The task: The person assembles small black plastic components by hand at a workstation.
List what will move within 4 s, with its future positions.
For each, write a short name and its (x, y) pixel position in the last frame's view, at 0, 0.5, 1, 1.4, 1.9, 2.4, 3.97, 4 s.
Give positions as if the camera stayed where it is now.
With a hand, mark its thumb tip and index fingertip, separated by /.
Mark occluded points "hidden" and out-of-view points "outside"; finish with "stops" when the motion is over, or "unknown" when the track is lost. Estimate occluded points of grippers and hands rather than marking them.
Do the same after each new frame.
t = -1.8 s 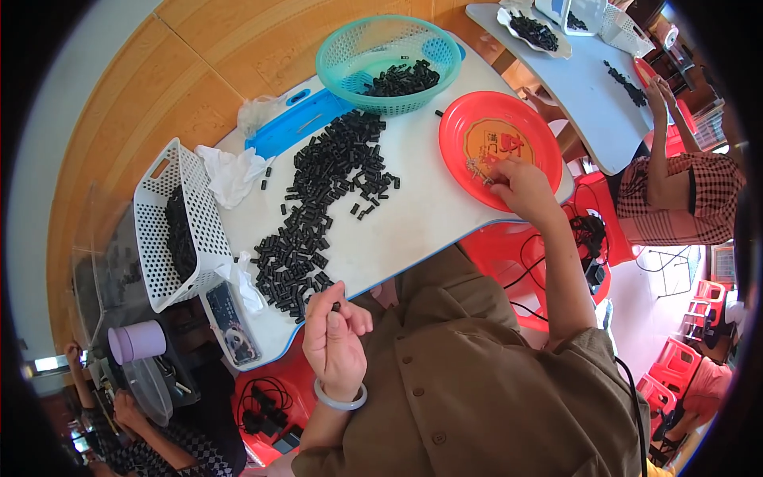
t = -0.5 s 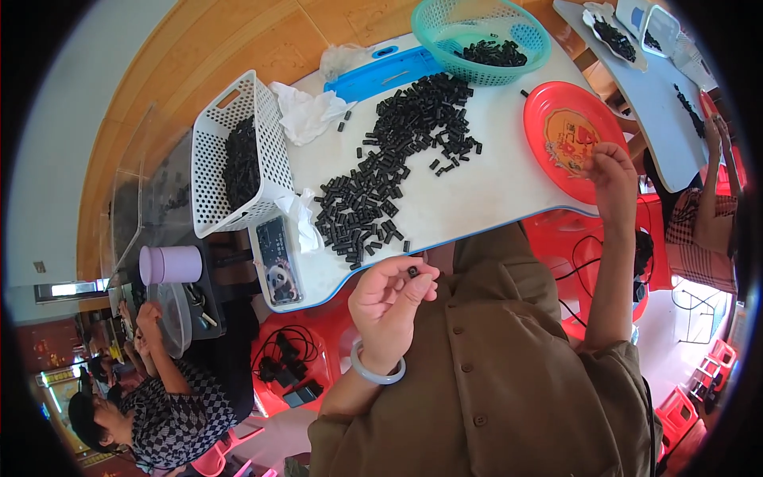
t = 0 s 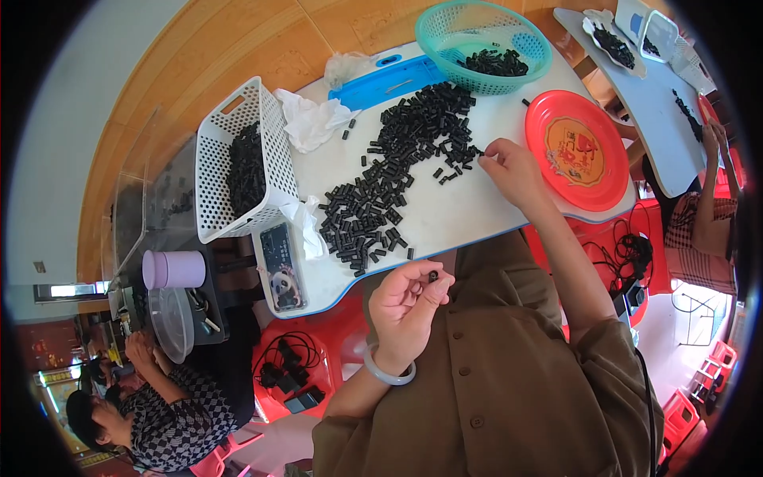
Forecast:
small black plastic tube: (433, 275) (442, 284) (452, 293) (440, 295) (429, 291) (429, 289) (434, 334) (434, 335)
small black plastic tube: (479, 153) (484, 166) (477, 258) (472, 206) hidden hidden (459, 197) (459, 197)
small black plastic cap: hidden hidden hidden hidden hidden (457, 174) (438, 329) (438, 329)
right hand: (486, 161)/(489, 160) (488, 175)/(491, 168) (487, 260)/(472, 243) (477, 217)/(471, 207) (475, 176)/(472, 168) (467, 179)/(463, 174) (439, 336)/(445, 332) (440, 337)/(446, 333)

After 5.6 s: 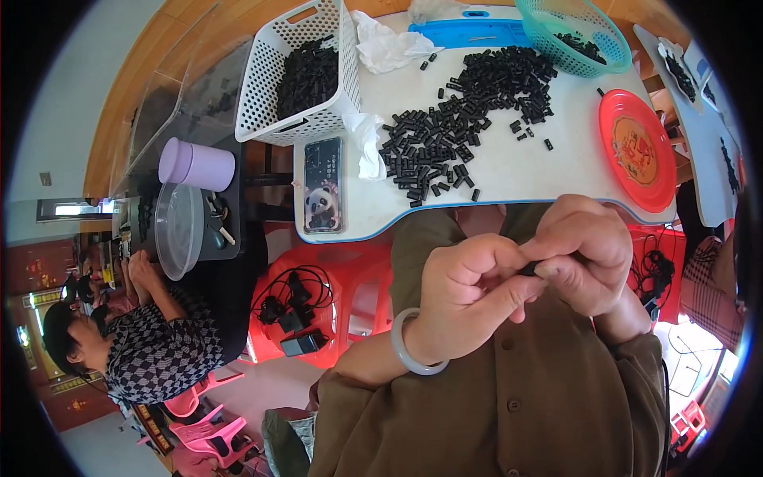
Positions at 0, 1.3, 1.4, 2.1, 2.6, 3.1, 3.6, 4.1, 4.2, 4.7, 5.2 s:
small black plastic tube: (527, 270) (527, 267) (530, 268) (516, 259) (503, 246) (288, 87) hidden hidden hidden hidden hidden
small black plastic tube: (548, 144) (548, 144) (548, 144) (548, 144) (548, 144) (548, 144) (548, 144) (560, 188) (571, 212) (537, 208) (543, 242)
small black plastic cap: (535, 266) (539, 260) (542, 261) (521, 258) hidden hidden hidden hidden hidden hidden hidden
left hand: (531, 285)/(528, 276) (531, 279)/(529, 265) (530, 279)/(529, 264) (523, 267)/(522, 259) (518, 254)/(517, 244) (298, 95)/(298, 93) (467, 161)/(459, 140) (545, 213)/(547, 176) (564, 224)/(575, 188) (529, 222)/(528, 200) (527, 252)/(525, 236)
right hand: (538, 268)/(530, 254) (535, 284)/(517, 285) (533, 282)/(516, 284) (522, 253)/(513, 267) (515, 236)/(506, 252) (529, 220)/(524, 209) (558, 152)/(560, 145) (565, 189)/(555, 184) (578, 208)/(565, 202) (561, 196)/(554, 187) (558, 198)/(545, 175)

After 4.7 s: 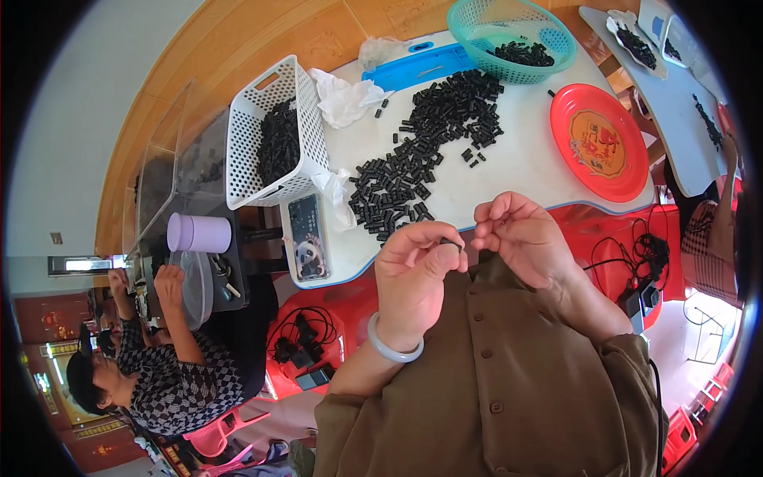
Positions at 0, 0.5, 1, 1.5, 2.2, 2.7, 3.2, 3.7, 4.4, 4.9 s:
small black plastic tube: (452, 244) (462, 272) (480, 277) (492, 273) (477, 273) (452, 258) (454, 261) (468, 299) (461, 291) (455, 294)
small black plastic cap: (480, 156) (480, 156) (480, 156) (480, 156) (480, 156) (481, 157) (485, 170) (470, 275) (458, 283) (460, 286)
left hand: (448, 257)/(447, 237) (451, 282)/(449, 269) (476, 290)/(464, 280) (488, 289)/(479, 273) (473, 283)/(468, 250) (449, 270)/(451, 253) (455, 272)/(449, 249) (474, 314)/(475, 290) (463, 306)/(466, 292) (459, 306)/(468, 287)
right hand: (500, 219)/(490, 213) (500, 220)/(486, 201) (511, 241)/(504, 203) (505, 274)/(490, 228) (476, 300)/(463, 234) (489, 164)/(486, 156) (488, 179)/(486, 173) (484, 276)/(480, 259) (470, 283)/(465, 270) (468, 290)/(471, 287)

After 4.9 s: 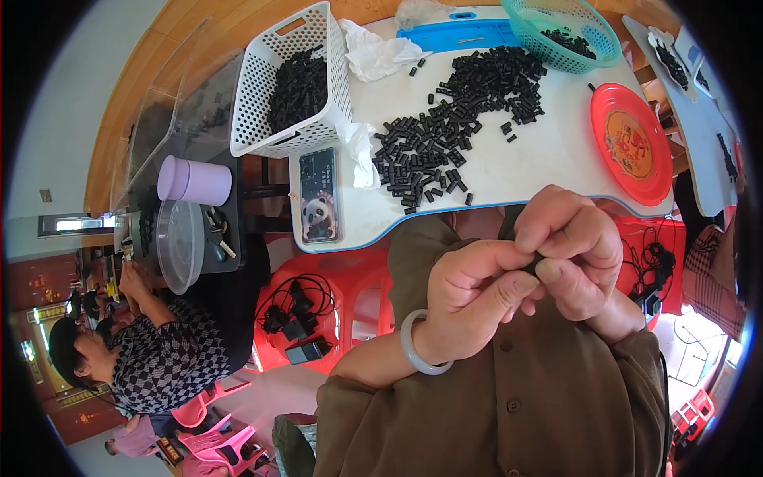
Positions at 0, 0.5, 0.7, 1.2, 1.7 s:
small black plastic tube: (529, 268) (522, 268) (526, 272) (526, 287) (519, 284)
small black plastic cap: (536, 260) (528, 263) (532, 266) (532, 278) (524, 283)
left hand: (523, 284)/(532, 264) (513, 285)/(526, 259) (512, 288)/(524, 261) (512, 304)/(531, 283) (517, 299)/(520, 283)
right hand: (542, 266)/(549, 262) (527, 271)/(541, 266) (541, 273)/(544, 269) (563, 274)/(536, 263) (530, 279)/(517, 265)

